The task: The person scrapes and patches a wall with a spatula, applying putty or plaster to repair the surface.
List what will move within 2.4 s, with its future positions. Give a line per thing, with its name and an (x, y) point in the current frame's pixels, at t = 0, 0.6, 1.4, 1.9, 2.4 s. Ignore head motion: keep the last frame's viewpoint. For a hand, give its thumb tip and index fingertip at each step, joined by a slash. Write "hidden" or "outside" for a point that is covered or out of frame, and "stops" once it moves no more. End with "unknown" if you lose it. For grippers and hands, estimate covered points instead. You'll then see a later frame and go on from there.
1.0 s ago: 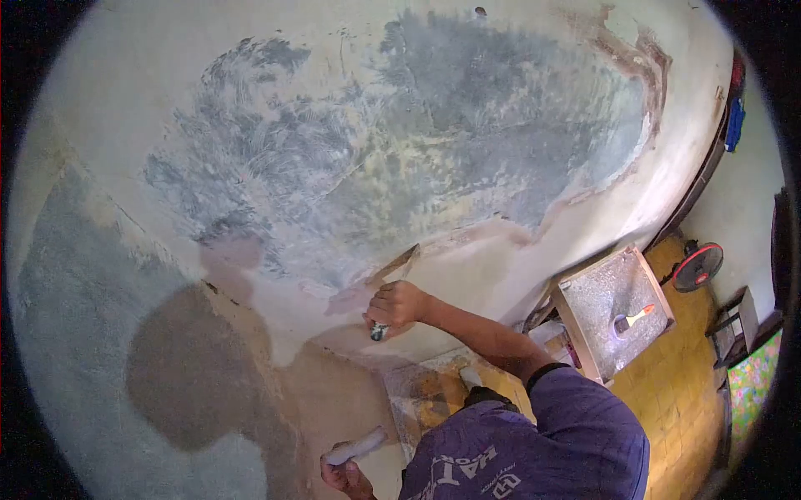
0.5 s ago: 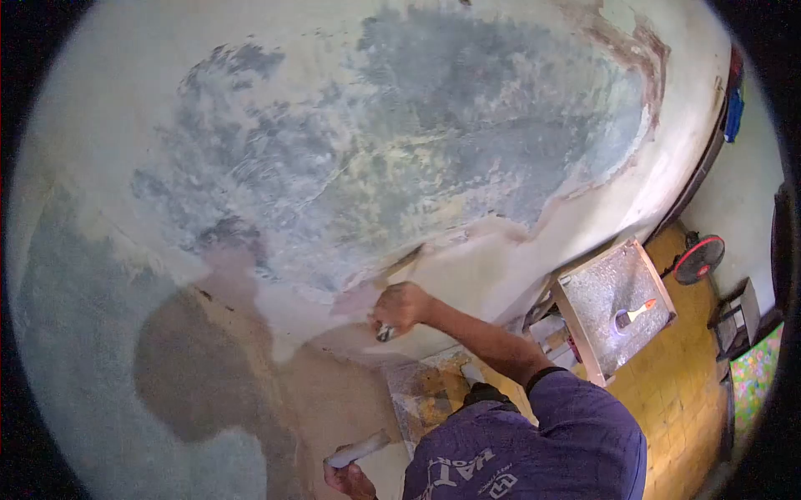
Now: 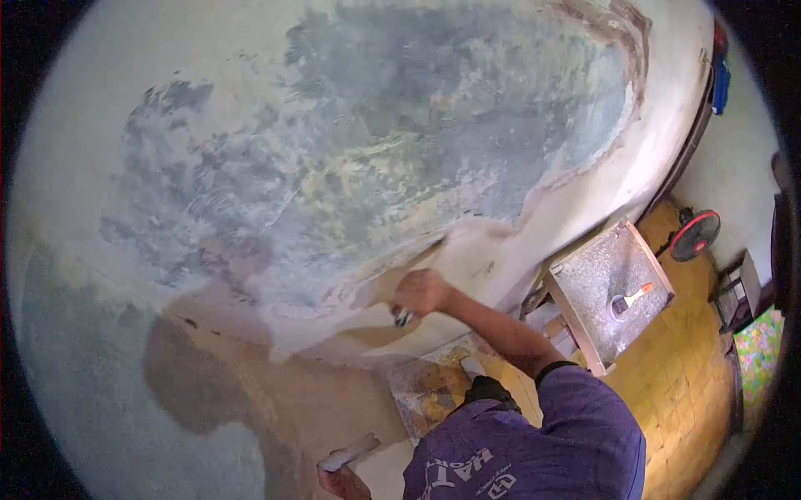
scraper with blue-black handle: (414, 272) (438, 257) (409, 276) (461, 252) (482, 240)
wide putty-covered spatula: (348, 454) (359, 433) (366, 425) (371, 418) (376, 407)
left hand: (343, 463)/(338, 455) (345, 435)/(341, 431) (354, 434)/(342, 426) (360, 423)/(354, 419) (366, 409)/(360, 406)
right hand: (399, 319)/(399, 308) (420, 296)/(411, 286) (384, 317)/(396, 314) (433, 273)/(446, 274) (453, 254)/(466, 259)

